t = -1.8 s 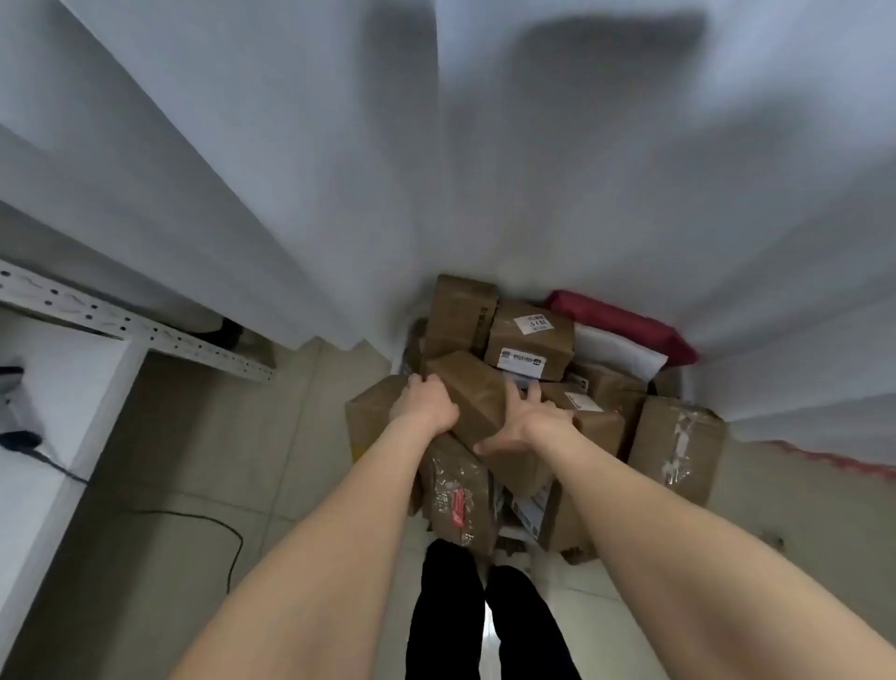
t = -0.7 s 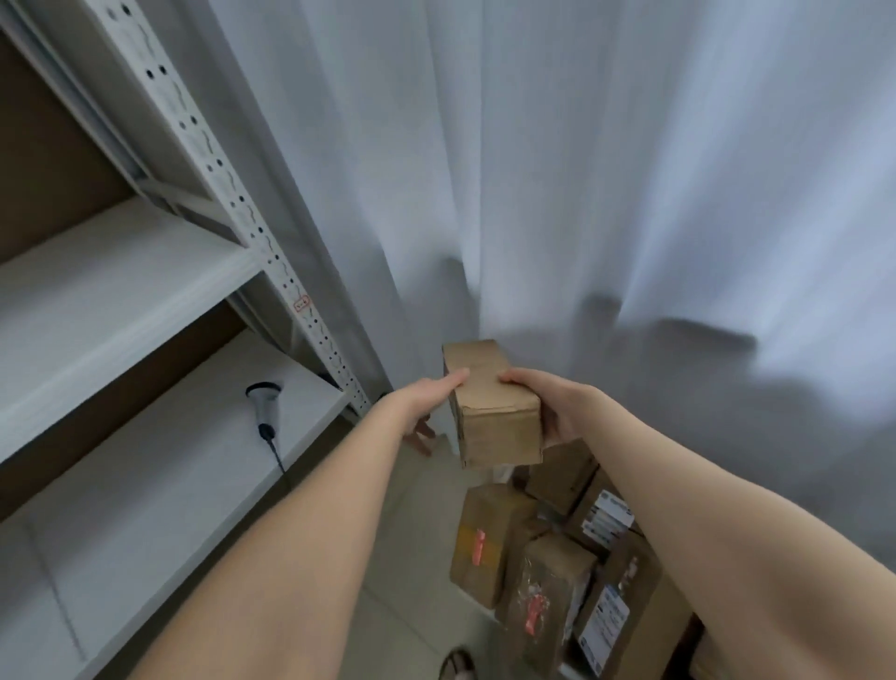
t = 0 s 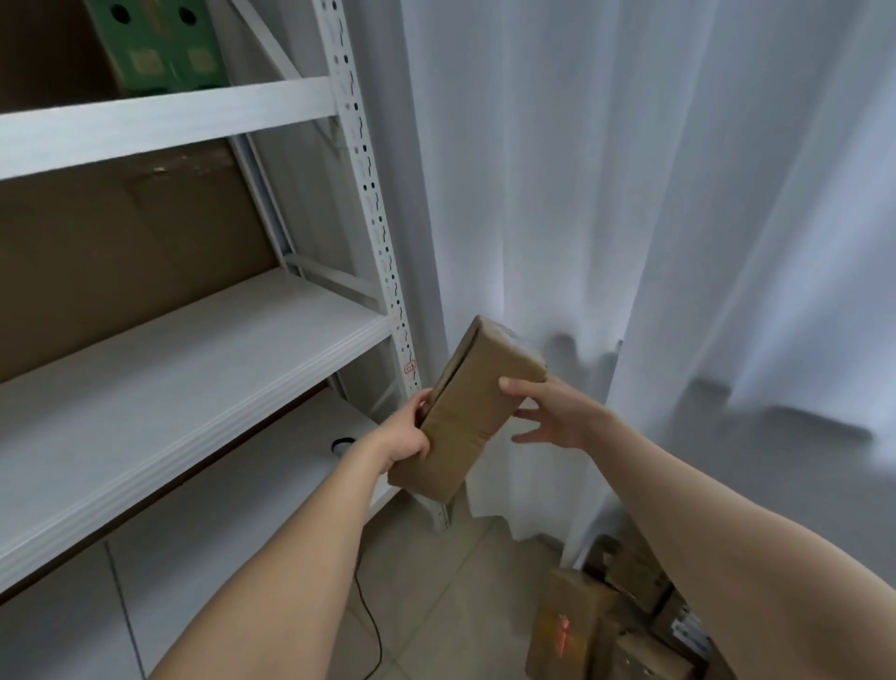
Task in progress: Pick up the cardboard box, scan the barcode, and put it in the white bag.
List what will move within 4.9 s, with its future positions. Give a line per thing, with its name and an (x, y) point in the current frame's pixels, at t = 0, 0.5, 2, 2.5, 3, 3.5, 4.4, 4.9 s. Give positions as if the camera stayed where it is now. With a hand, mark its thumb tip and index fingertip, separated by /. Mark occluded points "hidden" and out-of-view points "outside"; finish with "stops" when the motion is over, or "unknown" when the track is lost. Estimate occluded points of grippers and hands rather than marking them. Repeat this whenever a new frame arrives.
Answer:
narrow cardboard box with 3003 sticker: (466, 409) (402, 420) (298, 457) (306, 453) (328, 443) (346, 441) (406, 519) (382, 545)
gray and black corded barcode scanner: (343, 447) (343, 447) (343, 447) (347, 461) (382, 447) (408, 434) (476, 500) (480, 514)
left hand: (425, 457)/(435, 392) (392, 450)/(379, 380) (289, 468)/(298, 471) (289, 468)/(301, 469) (314, 449)/(327, 455) (334, 426)/(343, 446) (398, 490)/(397, 517) (372, 508)/(372, 545)
right hand: (495, 385)/(508, 369) (435, 436)/(427, 379) (340, 466)/(363, 462) (341, 473)/(346, 472) (370, 456)/(373, 456) (390, 435)/(397, 436) (437, 485)/(456, 490) (448, 513)/(459, 519)

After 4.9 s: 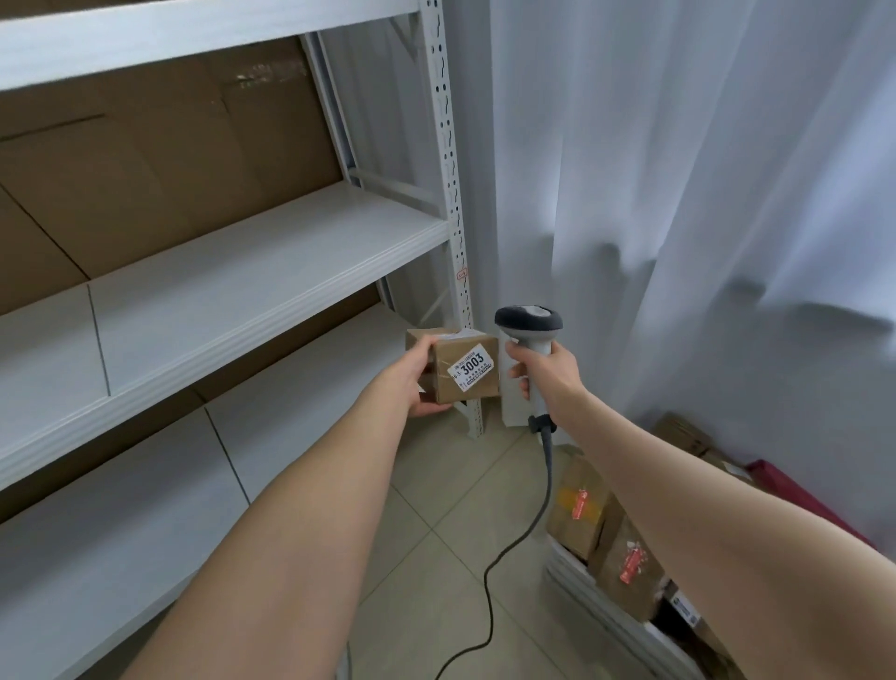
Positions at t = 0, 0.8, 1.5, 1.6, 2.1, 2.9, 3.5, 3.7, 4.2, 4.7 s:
narrow cardboard box with 3003 sticker: (456, 366) (428, 358) (417, 356) (418, 355) (423, 353) (421, 369) (343, 461) (287, 502) (91, 675) outside
gray and black corded barcode scanner: (532, 355) (489, 363) (490, 361) (490, 359) (495, 359) (503, 365) (413, 427) (363, 465) (180, 620) outside
left hand: (450, 337)/(448, 366) (411, 333)/(416, 360) (406, 328)/(417, 354) (408, 328)/(417, 353) (415, 326)/(423, 351) (415, 341)/(412, 367) (337, 463)/(330, 479) (286, 518)/(280, 527) outside outside
right hand: (509, 345)/(517, 351) (484, 380)/(488, 384) (487, 383)/(490, 382) (489, 382)/(490, 382) (491, 381)/(492, 377) (488, 374)/(491, 377) (382, 433)/(397, 431) (328, 472)/(348, 466) (156, 627)/(172, 626) outside

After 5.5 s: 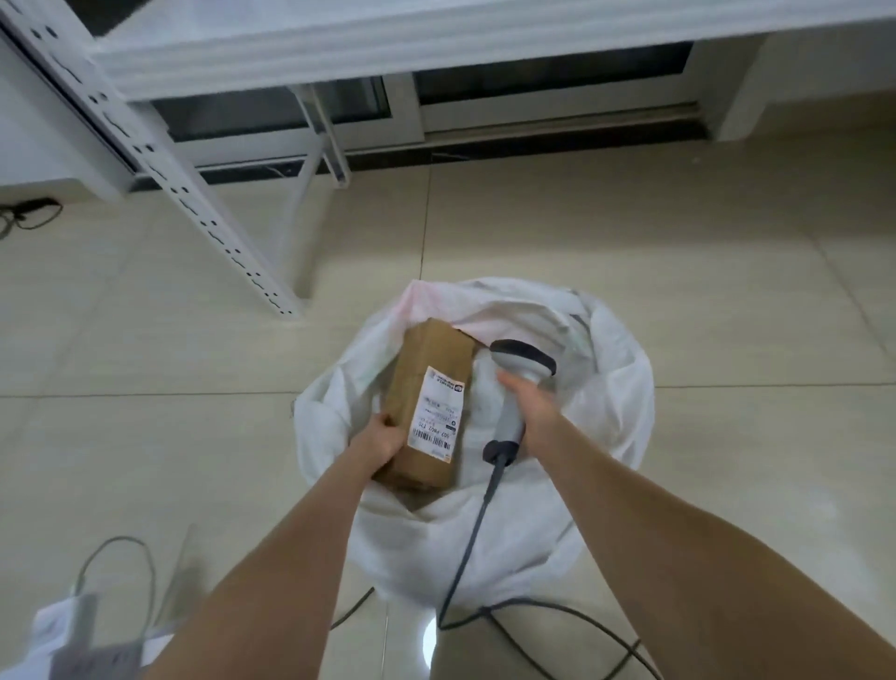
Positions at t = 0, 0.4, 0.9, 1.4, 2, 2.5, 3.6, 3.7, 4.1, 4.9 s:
narrow cardboard box with 3003 sticker: (427, 405) (438, 416) (412, 417) (407, 416) (408, 402) hidden hidden hidden hidden hidden
gray and black corded barcode scanner: (515, 390) (513, 404) (526, 425) (569, 431) (702, 383) hidden hidden hidden hidden hidden
left hand: (408, 431)/(395, 423) (462, 425)/(406, 391) (438, 430)/(431, 386) (434, 439)/(431, 400) (491, 358)/(487, 358) unknown
right hand: (487, 368)/(504, 390) (479, 397)/(496, 411) (505, 407)/(523, 424) (546, 416)/(570, 430) (659, 360)/(664, 384) unknown

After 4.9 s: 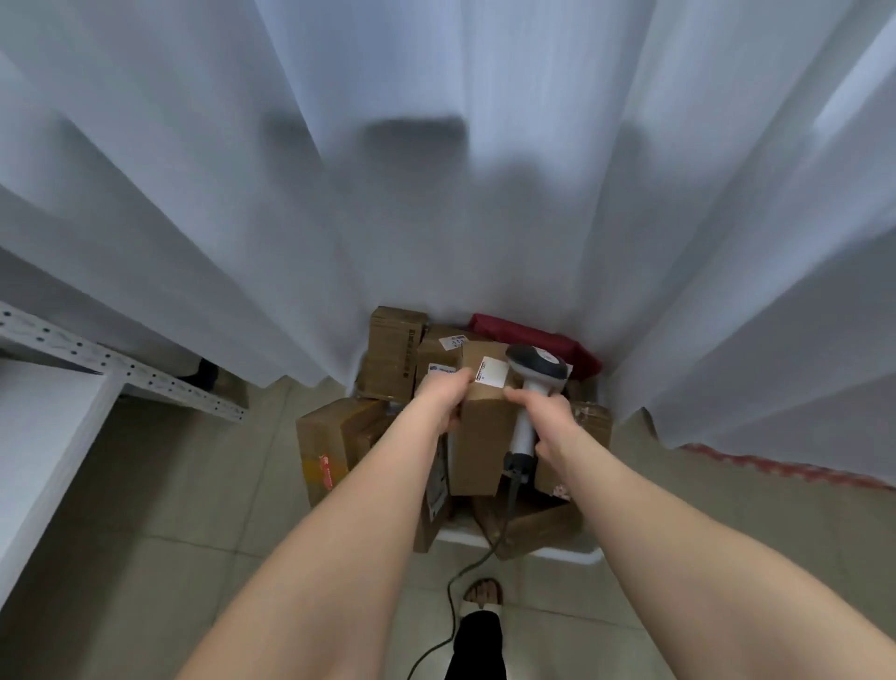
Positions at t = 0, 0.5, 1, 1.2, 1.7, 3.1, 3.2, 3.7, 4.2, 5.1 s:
gray and black corded barcode scanner: (531, 401) (601, 382) (419, 546) (336, 571) hidden outside hidden hidden hidden outside
large cardboard box with blue-and-white label: (483, 418) (463, 352) (314, 404) (139, 429) outside outside outside outside outside outside
left hand: (473, 376)/(471, 387) (510, 350)/(450, 356) outside unknown
right hand: (502, 390)/(526, 395) (537, 381)/(560, 352) (264, 619)/(337, 496) outside/(295, 480) unknown

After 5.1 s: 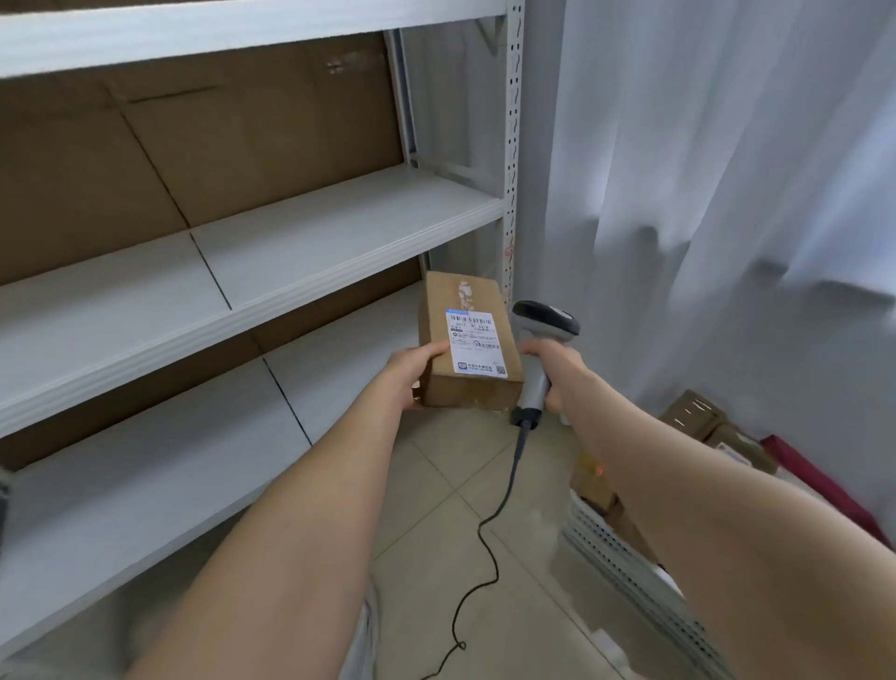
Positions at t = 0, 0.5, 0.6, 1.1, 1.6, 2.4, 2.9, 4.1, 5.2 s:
gray and black corded barcode scanner: (539, 353) (435, 447) (409, 468) (281, 553) (286, 609) (321, 619) (330, 622) (533, 571) (795, 465)
large cardboard box with blue-and-white label: (469, 341) (363, 441) (336, 464) (203, 557) (233, 641) (300, 648) (303, 649) hidden hidden
left hand: (453, 343)/(441, 355) (354, 464)/(336, 463) (326, 490)/(310, 486) (196, 588)/(187, 574) (240, 653)/(224, 651) (298, 659)/(284, 645) (304, 657)/(298, 648) (472, 514)/(477, 494) (719, 436)/(705, 426)
right hand: (509, 352)/(525, 353) (412, 450)/(424, 450) (387, 474)/(399, 473) (251, 565)/(271, 557) (268, 617)/(278, 613) (306, 623)/(312, 624) (319, 626)/(318, 629) (509, 558)/(510, 559) (772, 455)/(770, 457)

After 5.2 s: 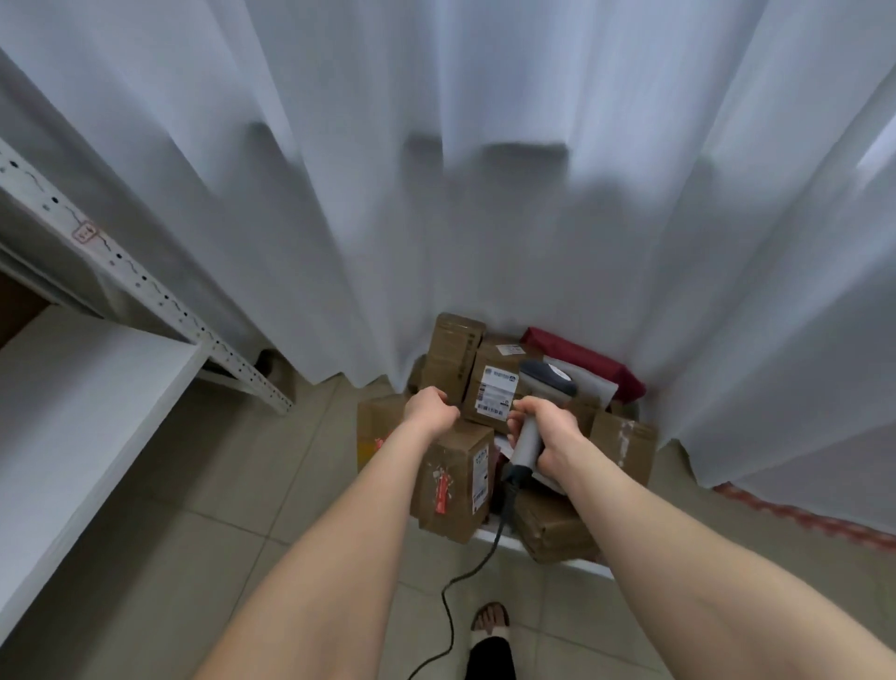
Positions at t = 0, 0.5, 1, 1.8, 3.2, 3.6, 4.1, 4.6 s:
gray and black corded barcode scanner: (536, 411) (545, 361) (556, 348) (593, 293) (594, 371) (590, 354) (544, 332) (580, 334)
squat cardboard box with two white labels: (500, 383) (502, 382) (507, 364) (482, 298) (439, 347) (435, 324) (407, 321) (403, 310)
left hand: (455, 409)/(442, 394) (491, 353)/(477, 350) (500, 335)/(474, 341) (415, 214)/(452, 282) (334, 277)/(379, 369) (302, 374)/(336, 323) (455, 311)/(367, 306) (353, 347)/(339, 319)
right hand: (512, 411)/(511, 411) (522, 351)/(531, 361) (531, 342)/(538, 349) (551, 289)/(557, 287) (537, 343)/(533, 339) (519, 324)/(529, 318) (481, 333)/(489, 316) (506, 329)/(530, 308)

